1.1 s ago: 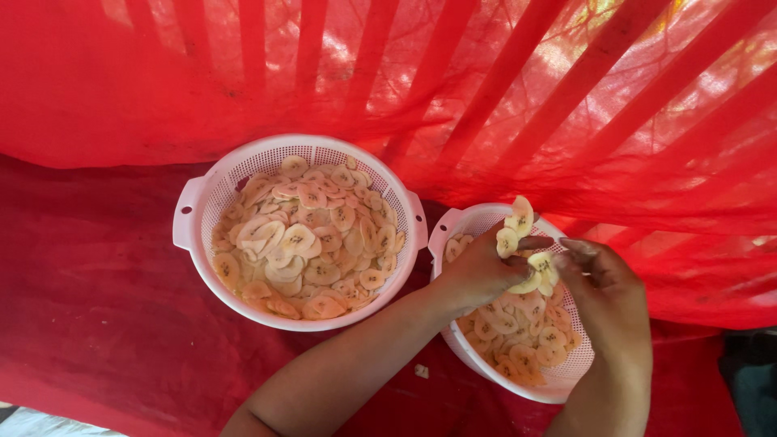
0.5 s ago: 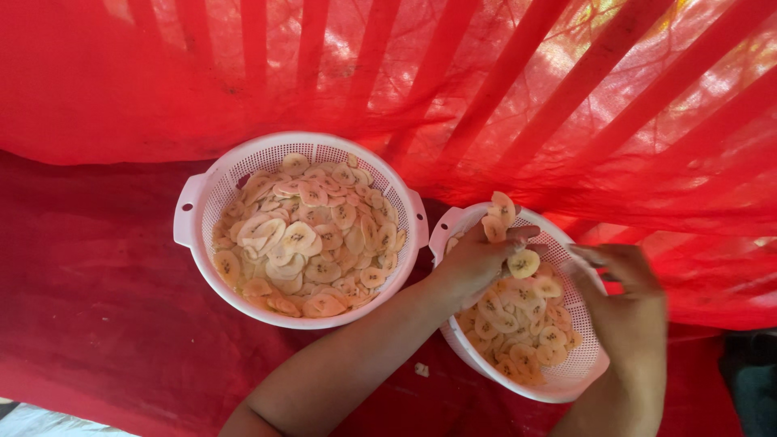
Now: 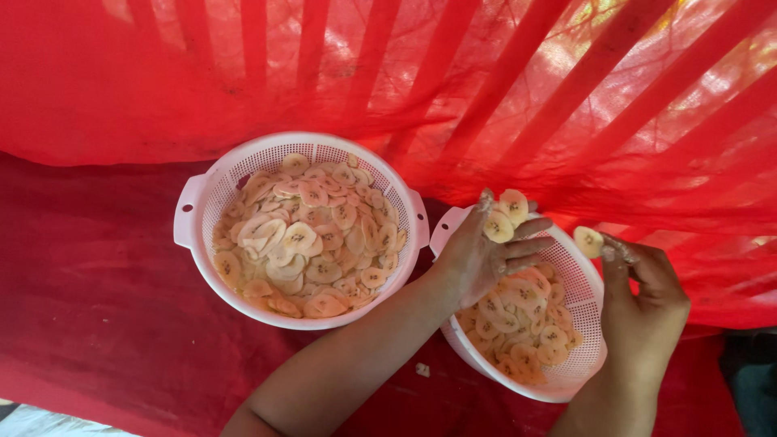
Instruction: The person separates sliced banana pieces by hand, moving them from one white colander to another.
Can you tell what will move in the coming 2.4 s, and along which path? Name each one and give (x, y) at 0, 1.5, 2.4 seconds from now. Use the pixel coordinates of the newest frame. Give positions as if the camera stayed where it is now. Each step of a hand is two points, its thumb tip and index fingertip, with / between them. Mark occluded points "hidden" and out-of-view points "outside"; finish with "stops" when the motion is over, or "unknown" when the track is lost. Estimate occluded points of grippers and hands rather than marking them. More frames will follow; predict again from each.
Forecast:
bunch of banana slices: (505, 216) (527, 252) hidden
banana slice: hidden (541, 255) (570, 246)
left hand: (484, 192)/(535, 208) (524, 236)/(547, 248) (546, 252)/(524, 207)
right hand: (608, 252)/(608, 244) (560, 260)/(563, 242) (595, 256)/(595, 243)

